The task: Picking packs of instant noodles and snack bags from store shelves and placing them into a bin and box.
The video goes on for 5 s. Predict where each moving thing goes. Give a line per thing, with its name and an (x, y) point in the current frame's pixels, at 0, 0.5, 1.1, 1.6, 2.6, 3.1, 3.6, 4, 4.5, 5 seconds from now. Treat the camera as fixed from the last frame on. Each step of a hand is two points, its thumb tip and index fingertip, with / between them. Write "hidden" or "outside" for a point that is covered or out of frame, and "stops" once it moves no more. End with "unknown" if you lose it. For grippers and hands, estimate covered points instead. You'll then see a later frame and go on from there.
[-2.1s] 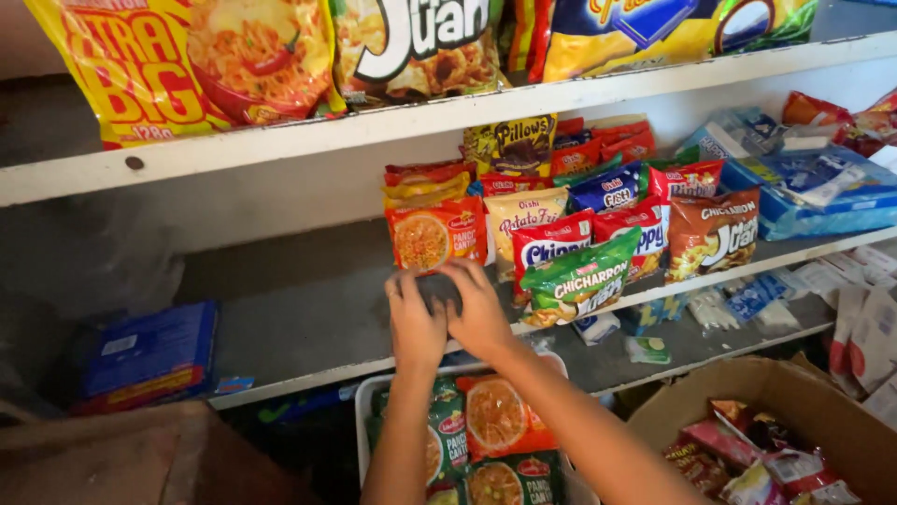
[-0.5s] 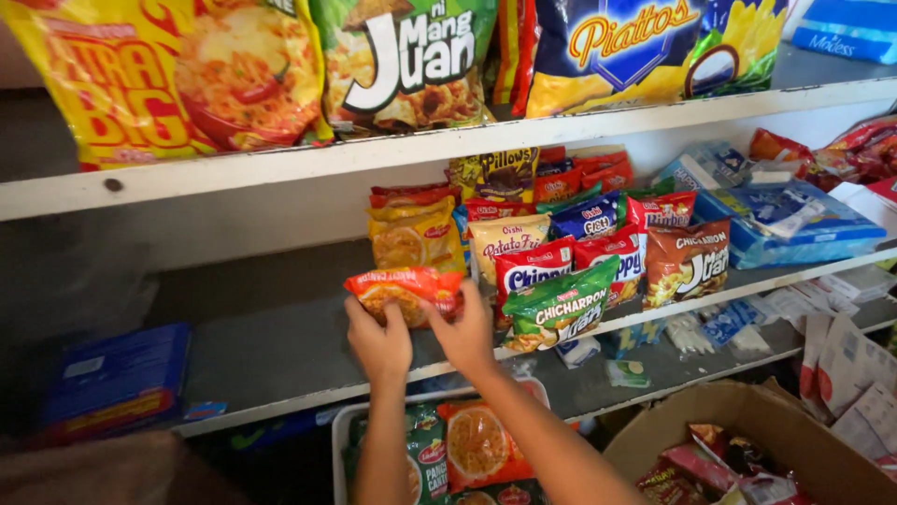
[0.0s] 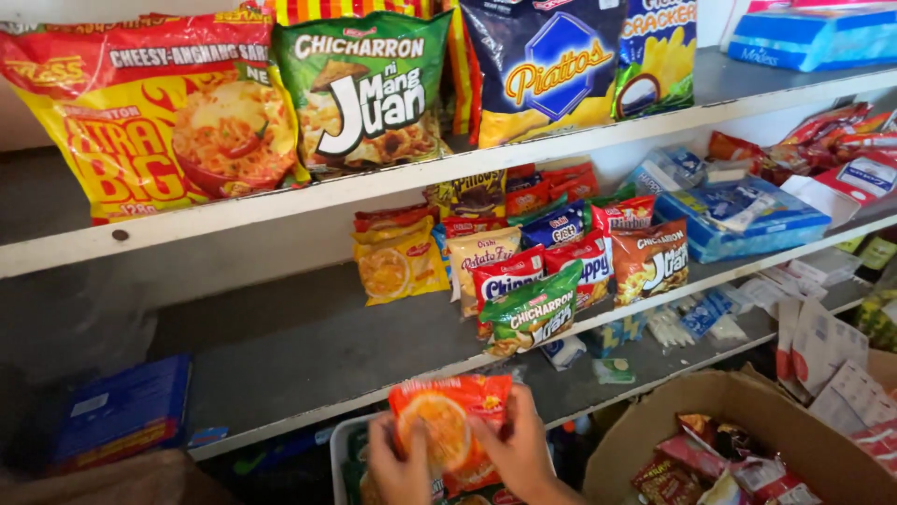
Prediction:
orange instant noodle pack: (451, 418) (483, 465) (494, 447) (488, 445) (482, 440) stops
yellow instant noodle pack: (402, 268) (402, 268) (402, 268) (402, 268) (382, 261) (363, 280) (367, 281) (368, 283) (376, 380) (393, 488)
left hand: (418, 420)/(404, 416) outside/(443, 478) (472, 476)/(453, 432) (465, 458)/(443, 415) (395, 294)/(351, 285) (366, 294)/(347, 296) (366, 295)/(344, 296) (364, 294)/(342, 296) (366, 400)/(328, 381) outside/(360, 487)
right hand: (473, 418)/(486, 393) (510, 483)/(514, 431) (510, 468)/(512, 415) (502, 452)/(502, 410) (390, 300)/(418, 254) (386, 305)/(401, 276) (379, 305)/(410, 272) (383, 312)/(411, 260) (413, 420)/(433, 360) outside/(424, 488)

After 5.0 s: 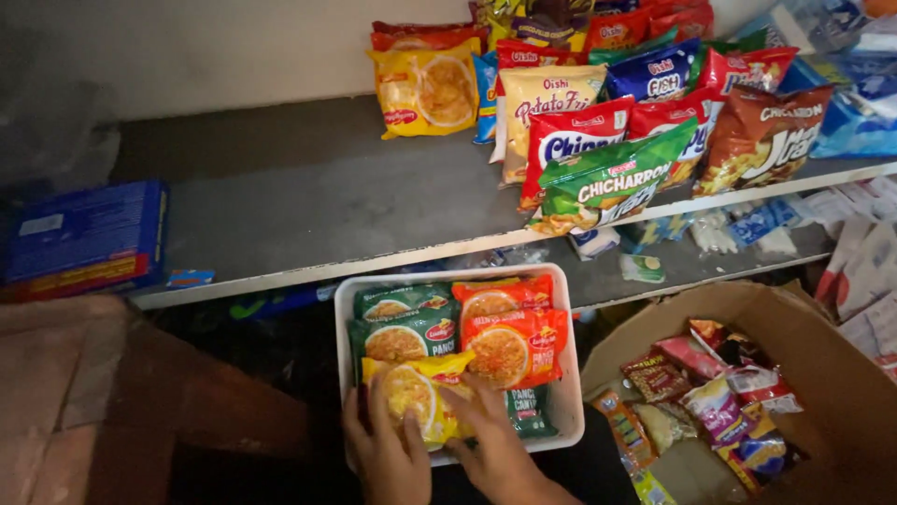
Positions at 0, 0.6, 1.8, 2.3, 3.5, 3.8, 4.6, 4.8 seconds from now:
yellow instant noodle pack: (418, 397) (421, 401) hidden hidden (442, 462) stops
yellow instant noodle pack: (425, 91) (425, 91) (426, 102) (420, 123) (541, 405) (536, 403) (544, 425) (549, 461)
left hand: (409, 412)/(371, 377) (421, 425)/(388, 382) (417, 131)/(374, 117) (399, 134)/(384, 128) (513, 416)/(489, 375) (511, 430)/(500, 382) (513, 422)/(491, 370) (492, 329)/(488, 303)
right hand: (450, 446)/(442, 389) (446, 460)/(456, 393) (429, 144)/(475, 89) (436, 142)/(467, 102) (550, 400)/(562, 369) (540, 419)/(564, 374) (540, 426)/(569, 378) (510, 329)/(509, 292)

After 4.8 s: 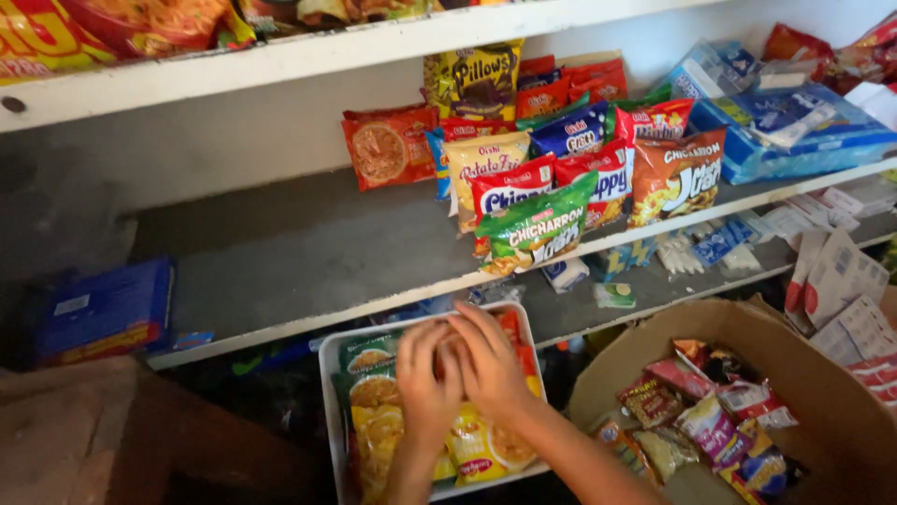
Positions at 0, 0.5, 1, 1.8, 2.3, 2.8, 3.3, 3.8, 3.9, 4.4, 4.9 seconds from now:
orange instant noodle pack: (391, 149) (391, 149) (397, 164) (373, 189) (356, 201) (371, 267) (393, 381) (390, 375) (390, 376) (399, 357) (399, 357)
left hand: (447, 347)/(440, 325) (399, 206)/(377, 184) (369, 191)/(336, 190) (354, 193)/(335, 200) (348, 213)/(318, 210) (343, 280)/(310, 257) (390, 397)/(352, 367) (386, 392)/(355, 359) (385, 395)/(353, 361) (391, 309)/(377, 285) (386, 212)/(357, 197)
right hand: (462, 345)/(456, 314) (407, 216)/(413, 176) (392, 205)/(431, 161) (390, 205)/(404, 173) (375, 212)/(389, 182) (400, 274)/(422, 257) (415, 416)/(412, 362) (405, 418)/(426, 353) (404, 418)/(425, 355) (404, 301)/(401, 283) (393, 202)/(408, 170)

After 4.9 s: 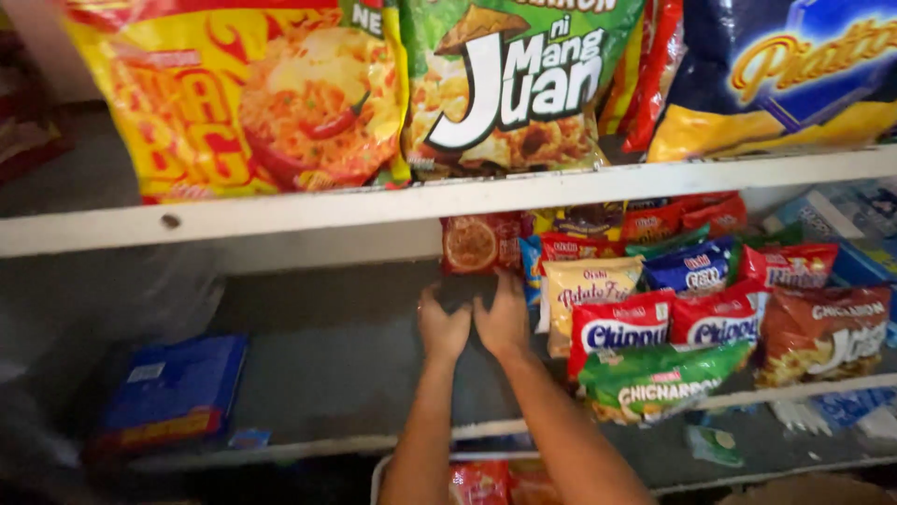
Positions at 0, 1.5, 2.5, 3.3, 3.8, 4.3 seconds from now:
dark red instant noodle pack: (481, 243) (456, 278) outside (463, 504) outside outside
white plastic bin: (484, 491) (484, 491) (484, 491) (484, 491) outside outside
left hand: (466, 302)/(438, 282) (447, 291)/(429, 278) outside/(441, 494) outside/(443, 481) unknown
right hand: (478, 296)/(498, 264) (472, 280)/(486, 250) outside/(508, 502) outside outside outside

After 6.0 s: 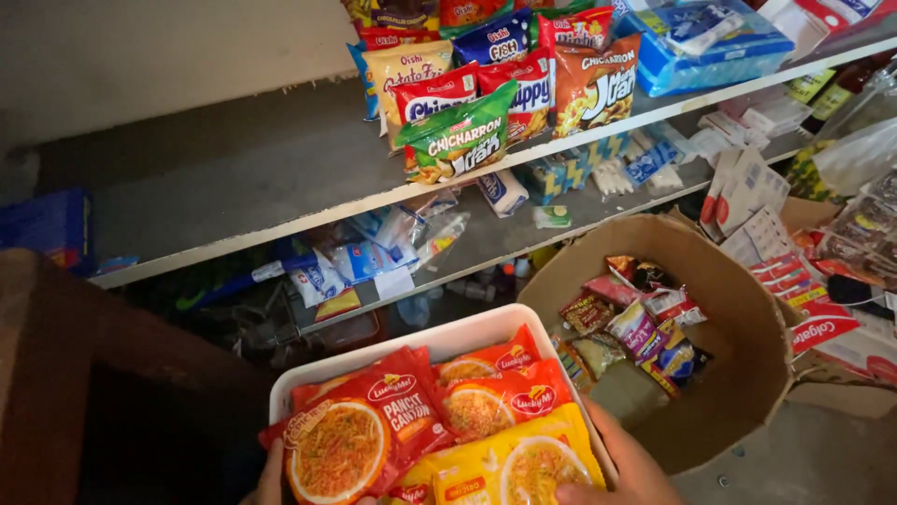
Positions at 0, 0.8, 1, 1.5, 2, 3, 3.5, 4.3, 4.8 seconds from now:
yellow instant noodle pack: (513, 466) (513, 466) (513, 466) (457, 320) (448, 292) (607, 387) (575, 398) (593, 385) (596, 391)
white plastic bin: (437, 428) (436, 389) (407, 340) (400, 298) (396, 265) stops
right hand: (563, 484)/(561, 390) (567, 436)/(569, 357) (519, 386)/(534, 299) (474, 313)/(498, 247) (469, 295)/(489, 276) (622, 402)/(640, 392) (579, 413)/(575, 406) (599, 395)/(586, 387) (466, 323)/(459, 304)

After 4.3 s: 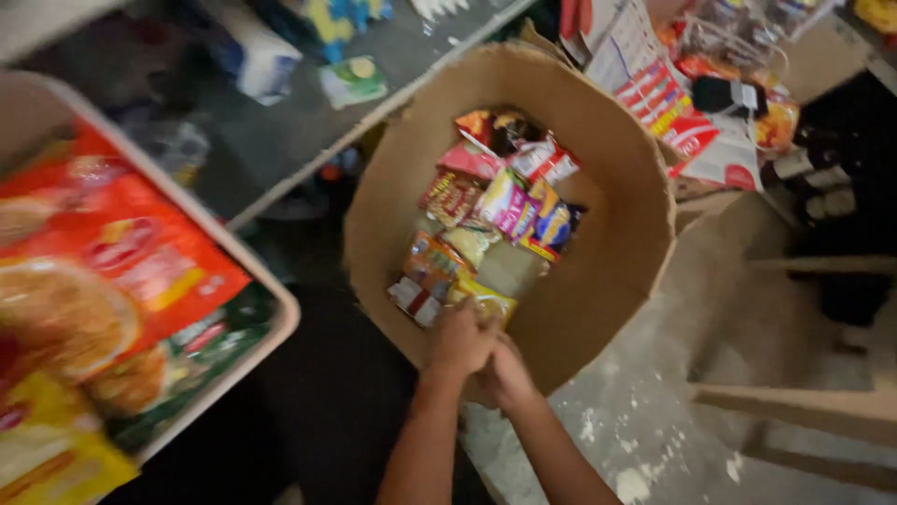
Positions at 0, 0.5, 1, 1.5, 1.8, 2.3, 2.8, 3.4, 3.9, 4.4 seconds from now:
yellow instant noodle pack: (49, 446) (49, 446) (49, 446) (49, 446) (49, 446) (49, 446) (49, 446) (49, 446) (49, 446) outside
dark red instant noodle pack: outside outside outside outside (128, 338) (507, 291) (476, 297) (472, 298) hidden hidden
left hand: (496, 321)/(471, 302) (170, 372)/(133, 347) outside outside (31, 403)/outside (488, 323)/(456, 271) (478, 315)/(455, 287) (476, 316)/(469, 296) (479, 316)/(459, 294) outside
right hand: (479, 333)/(465, 325) (222, 369)/(200, 342) outside (7, 362)/(18, 281) (210, 347)/(244, 272) (516, 310)/(530, 283) (487, 311)/(484, 306) (483, 318)/(476, 311) (479, 298)/(466, 289) (54, 434)/(33, 387)

